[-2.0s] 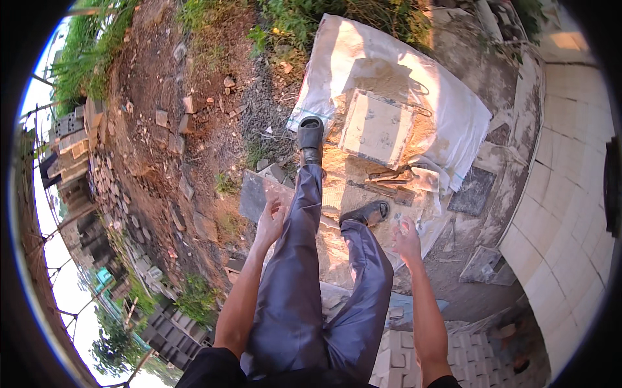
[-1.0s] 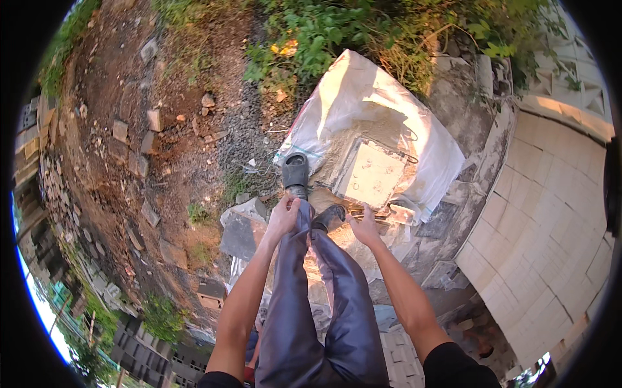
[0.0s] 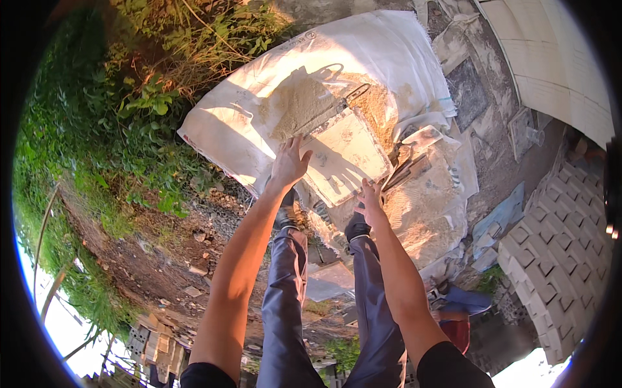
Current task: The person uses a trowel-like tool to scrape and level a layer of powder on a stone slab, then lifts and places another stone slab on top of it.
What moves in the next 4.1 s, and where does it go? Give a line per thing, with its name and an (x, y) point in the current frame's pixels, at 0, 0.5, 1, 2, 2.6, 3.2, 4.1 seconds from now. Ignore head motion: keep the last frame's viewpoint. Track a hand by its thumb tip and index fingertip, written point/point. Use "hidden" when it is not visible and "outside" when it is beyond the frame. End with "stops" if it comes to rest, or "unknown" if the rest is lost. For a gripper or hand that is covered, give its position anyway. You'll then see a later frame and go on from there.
left hand: (308, 151)/(299, 134) (296, 137)/(294, 128) (314, 123)/(301, 122) (326, 144)/(332, 121) (324, 188)/(346, 179) (307, 177)/(326, 152) (243, 211)/(249, 213)
right hand: (362, 179)/(373, 184) (353, 184)/(352, 182) (352, 191)/(337, 188) (344, 188)/(330, 183) (345, 194)/(338, 185) (326, 189)/(334, 189) (253, 274)/(253, 271)

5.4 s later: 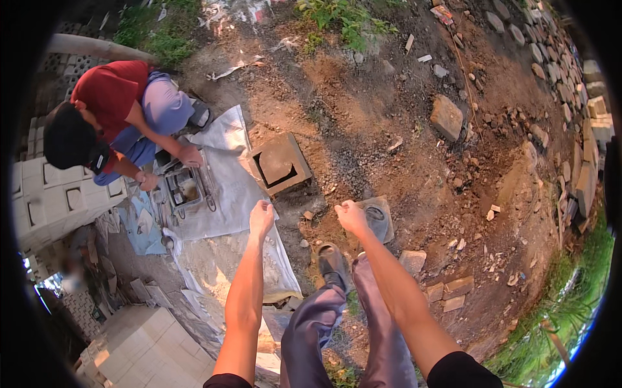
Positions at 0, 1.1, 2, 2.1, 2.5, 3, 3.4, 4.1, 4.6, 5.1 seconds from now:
concrete block with L-shaped opening: (280, 164) (282, 180) (366, 304) (366, 320) (367, 346) (364, 357) (323, 372) (254, 357) (224, 319) (225, 320)
left hand: (274, 202)/(270, 202) (263, 182)/(258, 183) (376, 287)/(378, 277) (382, 306)/(386, 297) (383, 340)/(390, 333) (382, 358)/(388, 356) (333, 374)/(337, 374) (260, 357)/(264, 356) (227, 321)/(231, 323) (254, 346)/(257, 343)
right hand: (338, 205)/(345, 202) (311, 199)/(316, 194) (342, 318)/(341, 317) (340, 329)/(339, 326) (342, 346)/(337, 343) (355, 351)/(350, 346) (323, 363)/(317, 357) (255, 350)/(251, 343) (230, 310)/(228, 305) (246, 335)/(243, 328)

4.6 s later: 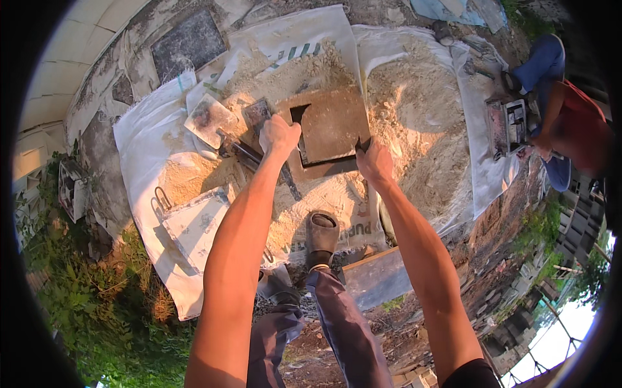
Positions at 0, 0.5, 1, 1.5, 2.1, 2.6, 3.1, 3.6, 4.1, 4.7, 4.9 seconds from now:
concrete block with L-shaped opening: (327, 132) (314, 128) (314, 128) (314, 128) (314, 128) (314, 128) hidden hidden hidden hidden hidden
dark square stone slab: (188, 46) (188, 46) (188, 46) (188, 46) (182, 53) (171, 17) (293, 111) (315, 126) (313, 128) (323, 116) (301, 130)
left hand: (296, 125)/(279, 128) (293, 231)/(292, 228) (269, 291)/(272, 283) (212, 179)/(211, 176) (165, 77)/(163, 84) (189, 34)/(182, 42) (243, 126)/(242, 128) (288, 145)/(263, 134) (331, 123)/(321, 101) (356, 159)/(362, 139) (268, 170)/(249, 168)
right hand: (358, 150)/(369, 147) (337, 214)/(345, 199) (275, 296)/(277, 287) (268, 121)/(271, 122) (215, 39)/(226, 41) outside (349, 127)/(353, 132) (354, 133)/(362, 115) (359, 136)/(362, 114) (390, 113)/(387, 109) (359, 105)/(358, 106)

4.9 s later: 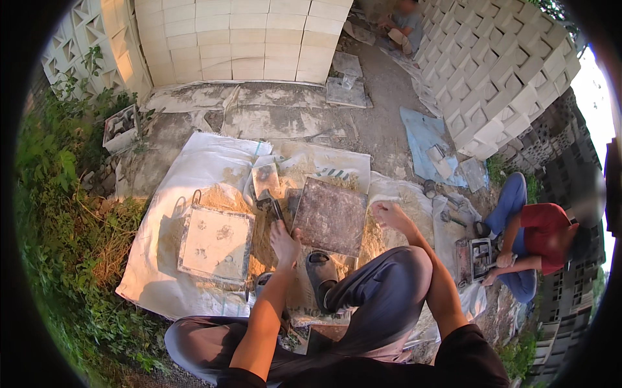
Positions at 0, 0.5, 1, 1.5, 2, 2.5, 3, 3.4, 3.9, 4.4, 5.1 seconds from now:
dark square stone slab: (330, 216) (340, 217) (343, 217) (339, 216) stops
left hand: (294, 234)/(282, 226) (311, 227)/(299, 228) (315, 229)/(297, 228) (329, 233)/(321, 211) (300, 229)/(303, 217) (192, 247)/(182, 235) (219, 248)/(204, 232) (217, 249)/(203, 233) (216, 247)/(203, 231) (210, 253)/(197, 236) (203, 202)/(196, 208)
right hand: (373, 212)/(371, 215) (363, 233)/(363, 236) (367, 232)/(366, 235) (345, 234)/(356, 215) (360, 212)/(364, 208) (240, 229)/(241, 212) (233, 243)/(232, 220) (230, 245)/(228, 222) (272, 237)/(273, 231) (258, 239)/(256, 230) (273, 220)/(270, 226)

